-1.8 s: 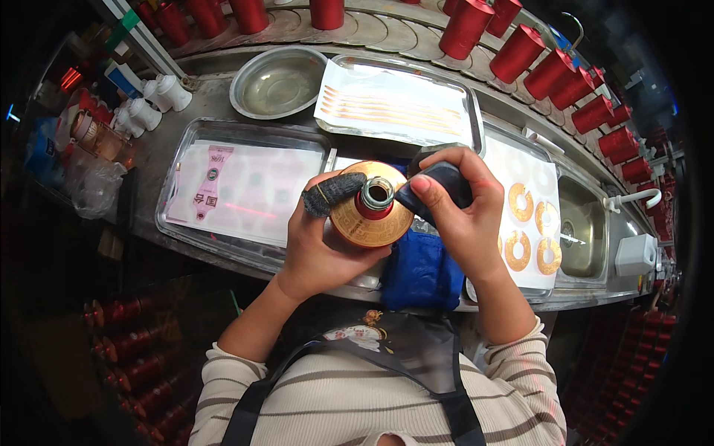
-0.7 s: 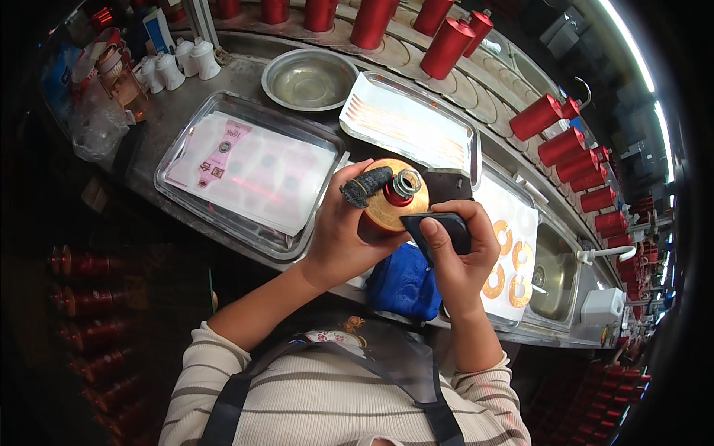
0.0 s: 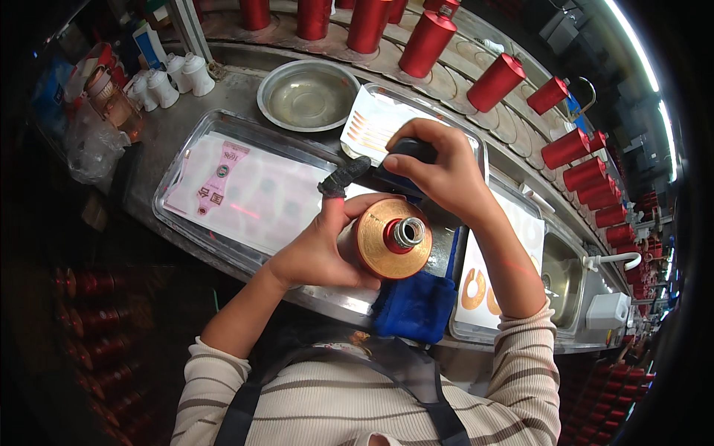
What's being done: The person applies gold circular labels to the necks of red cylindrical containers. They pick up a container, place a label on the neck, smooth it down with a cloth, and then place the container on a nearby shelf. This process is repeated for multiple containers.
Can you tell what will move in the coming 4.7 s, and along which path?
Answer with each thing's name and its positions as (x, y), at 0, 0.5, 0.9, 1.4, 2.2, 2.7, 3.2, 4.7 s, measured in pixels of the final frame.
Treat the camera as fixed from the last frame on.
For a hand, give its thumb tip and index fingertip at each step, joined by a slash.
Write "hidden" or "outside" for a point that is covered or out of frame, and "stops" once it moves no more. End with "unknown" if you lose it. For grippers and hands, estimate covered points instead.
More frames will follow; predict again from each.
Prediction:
red bottle with gold shoulder: (385, 240) (387, 237) (388, 232) (371, 216) (422, 276) (440, 271) (441, 275) (429, 272)
dark flat squeegee scraper: (406, 162) (455, 204) (417, 296) (430, 307) (457, 305) (473, 305) (482, 308) (455, 332)
printed pink decal label with gold lettering: (220, 177) (220, 177) (220, 177) (220, 177) (220, 177) (220, 177) (227, 182) (323, 232)
left hand: (380, 290)/(385, 192) (386, 281)/(392, 202) (410, 264)/(374, 201) (405, 247)/(358, 189) (462, 260)/(430, 222) (426, 244)/(408, 203) (254, 224)/(243, 207) (317, 235)/(330, 211)
right hand: (385, 165)/(394, 153) (443, 190)/(452, 182) (410, 302)/(406, 295) (416, 313)/(432, 284) (439, 303)/(445, 269) (466, 291)/(469, 262) (483, 276)/(482, 255) (429, 338)/(464, 283)

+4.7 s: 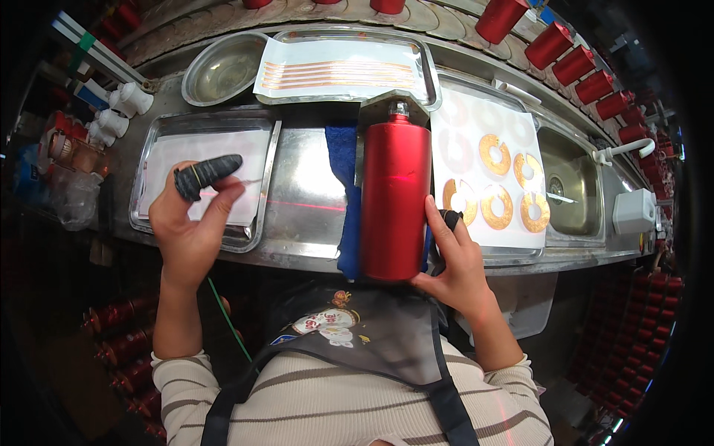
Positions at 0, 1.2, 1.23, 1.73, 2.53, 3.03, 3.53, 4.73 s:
printed pink decal label with gold lettering: (232, 185) (401, 194) stops
left hand: (231, 190)/(227, 162) (375, 135)/(365, 100) (376, 155)/(366, 112) (396, 257)/(397, 184) (395, 263)/(398, 182) (394, 263)/(400, 180) (387, 267)/(359, 167) (390, 258)/(375, 174)
right hand: (415, 271)/(428, 197) (405, 261)/(406, 198) (408, 261)/(409, 197) (406, 249)/(411, 184) (402, 228)/(408, 160) (402, 227)/(414, 154) (428, 213)/(437, 159) (412, 243)/(423, 165)

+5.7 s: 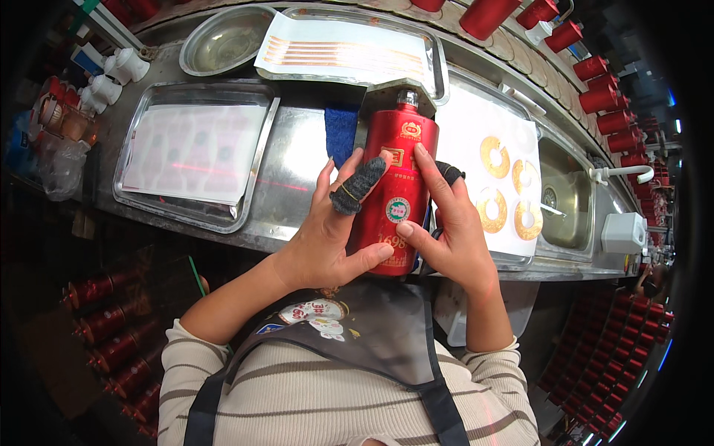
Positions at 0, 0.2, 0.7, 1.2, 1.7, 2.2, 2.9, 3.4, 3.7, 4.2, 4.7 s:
dark flat squeegee scraper: hidden hidden hidden hidden (434, 265) hidden hidden (459, 206) (407, 237) (453, 125) (393, 293)
right hand: (401, 229)/(419, 148) (401, 227)/(420, 148) (397, 216)/(420, 135) (409, 231)/(434, 153) (405, 227)/(427, 147) (404, 244)/(423, 162) (411, 238)/(434, 155) (454, 207)/(479, 167) (408, 227)/(412, 205) (443, 130)/(449, 109) (404, 298)/(391, 293)

